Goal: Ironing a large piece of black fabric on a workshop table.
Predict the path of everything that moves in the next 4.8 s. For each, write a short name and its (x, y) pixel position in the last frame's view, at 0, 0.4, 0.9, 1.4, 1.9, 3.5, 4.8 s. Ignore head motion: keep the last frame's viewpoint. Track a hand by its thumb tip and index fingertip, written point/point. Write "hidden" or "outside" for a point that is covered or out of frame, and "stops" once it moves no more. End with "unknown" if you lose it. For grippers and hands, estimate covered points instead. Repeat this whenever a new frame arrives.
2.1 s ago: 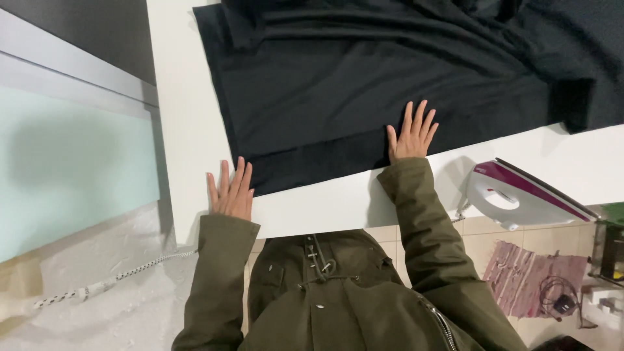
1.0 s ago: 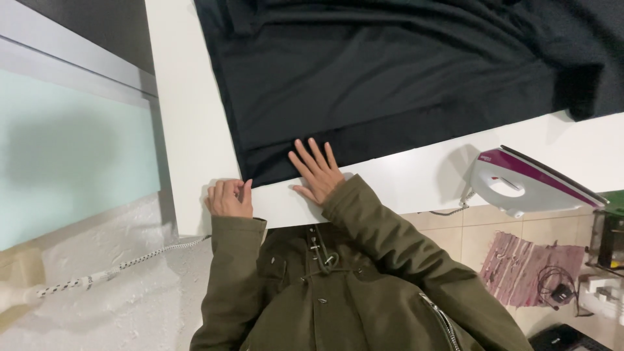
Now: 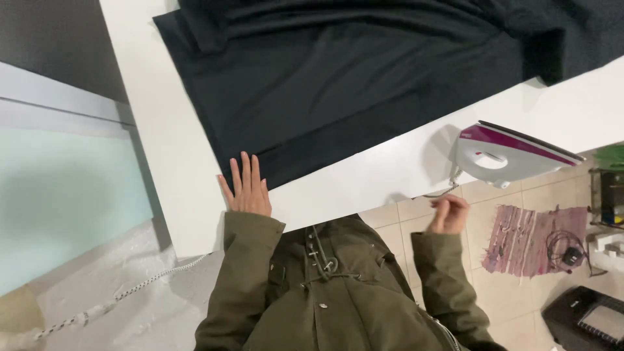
white and magenta iron: (507, 156) (499, 172) (429, 165) (261, 177) (245, 183) (238, 194) (253, 174)
left hand: (264, 180)/(253, 157) (261, 183)/(253, 160) (257, 183)/(248, 160) (258, 188)/(248, 164) (246, 187)/(245, 171) unknown
right hand: (440, 198)/(446, 195) (462, 189)/(491, 182) (445, 170)/(434, 171) (293, 157)/(296, 168) (277, 165)/(280, 168) (264, 169)/(273, 172) (272, 157)/(281, 162)

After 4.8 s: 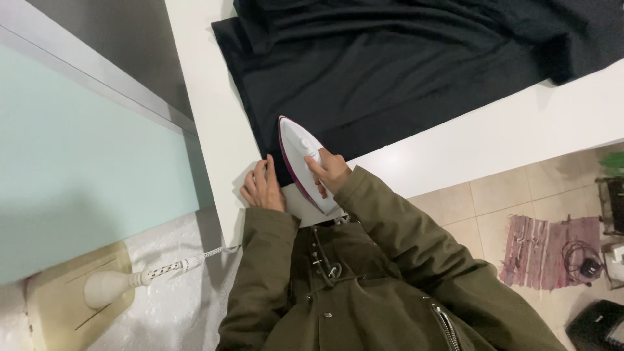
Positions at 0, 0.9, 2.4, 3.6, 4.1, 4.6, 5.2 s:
white and magenta iron: (305, 164) (310, 156) (336, 159) (342, 160) (341, 158) (344, 157) (346, 155)
left hand: (270, 181)/(270, 159) (271, 182)/(271, 158) (301, 168)/(293, 144) (311, 165)/(302, 141) (308, 164)/(298, 139) (308, 163)/(297, 138) (317, 160)/(308, 136)
right hand: (306, 158)/(311, 164) (313, 150)/(319, 161) (337, 156)/(341, 160) (341, 156)/(345, 166) (343, 155)/(346, 161) (347, 150)/(350, 159) (351, 151)/(353, 158)

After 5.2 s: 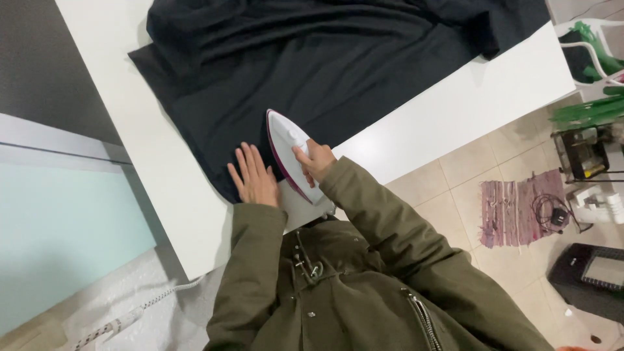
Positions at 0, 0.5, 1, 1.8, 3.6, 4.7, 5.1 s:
white and magenta iron: (293, 156) (295, 159) (297, 157) (234, 193) (247, 197) (231, 190) (233, 193)
left hand: (267, 170)/(249, 149) (272, 172)/(262, 150) (265, 177)/(248, 155) (225, 221)/(186, 206) (196, 227)/(173, 224) (201, 233)/(165, 220) (198, 234)/(163, 222)
right hand: (295, 151)/(301, 157) (298, 150)/(305, 158) (298, 152)/(302, 159) (230, 190)/(245, 196) (237, 202)/(253, 196) (224, 191)/(242, 191) (228, 193)/(243, 193)

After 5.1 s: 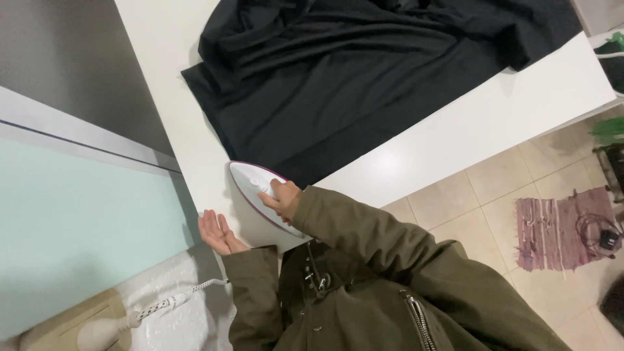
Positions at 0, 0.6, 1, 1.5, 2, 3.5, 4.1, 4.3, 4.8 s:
white and magenta iron: (264, 196) (237, 205) (234, 215) (238, 216) (237, 211) (246, 215) (277, 188) (370, 162) (498, 142)
left hand: (229, 233)/(199, 218) (228, 235)/(198, 222) (229, 238)/(200, 223) (228, 238)/(200, 225) (231, 238)/(200, 223) (232, 243)/(202, 227) (229, 244)/(203, 230) (226, 240)/(202, 230) (267, 212)/(249, 193)
right hand: (259, 196)/(273, 198) (259, 197)/(272, 199) (254, 198)/(269, 200) (256, 199)/(270, 202) (259, 200)/(273, 201) (262, 203)/(273, 204) (306, 187)/(302, 194) (396, 171)/(384, 168) (473, 174)/(486, 157)

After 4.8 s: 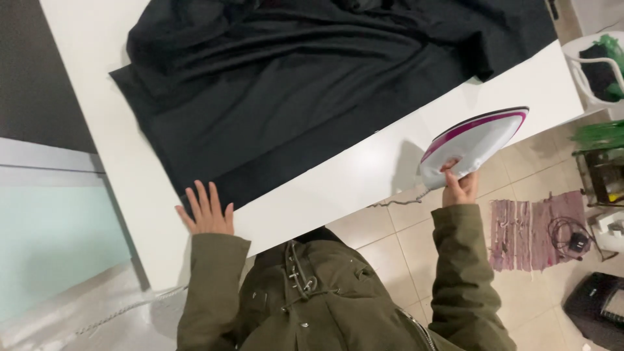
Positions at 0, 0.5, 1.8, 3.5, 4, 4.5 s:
large black fabric: (307, 78) (349, 72) (351, 66) (381, 25) (354, 36) (315, 52)
white and magenta iron: (468, 146) (514, 149) (508, 205) stops
left hand: (231, 205)/(210, 184) (202, 199)/(181, 178) (207, 202)/(187, 200) outside unknown
right hand: (447, 174)/(462, 156) (448, 174)/(463, 165) (336, 207)/(331, 197) unknown

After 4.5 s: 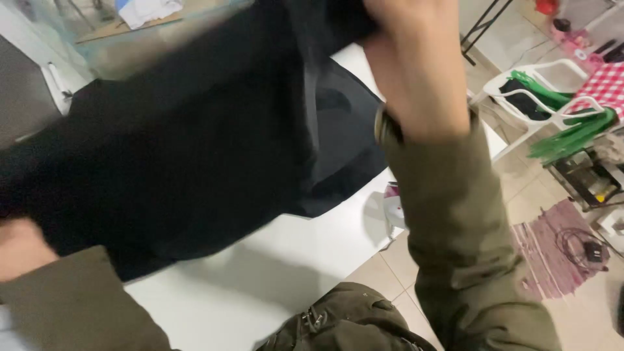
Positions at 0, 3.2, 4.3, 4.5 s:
large black fabric: (205, 146) (224, 104) (209, 101) (209, 101)
right hand: (335, 0)/outside (323, 127)/(320, 118) (425, 113)/(424, 110) (426, 123)/(427, 120)

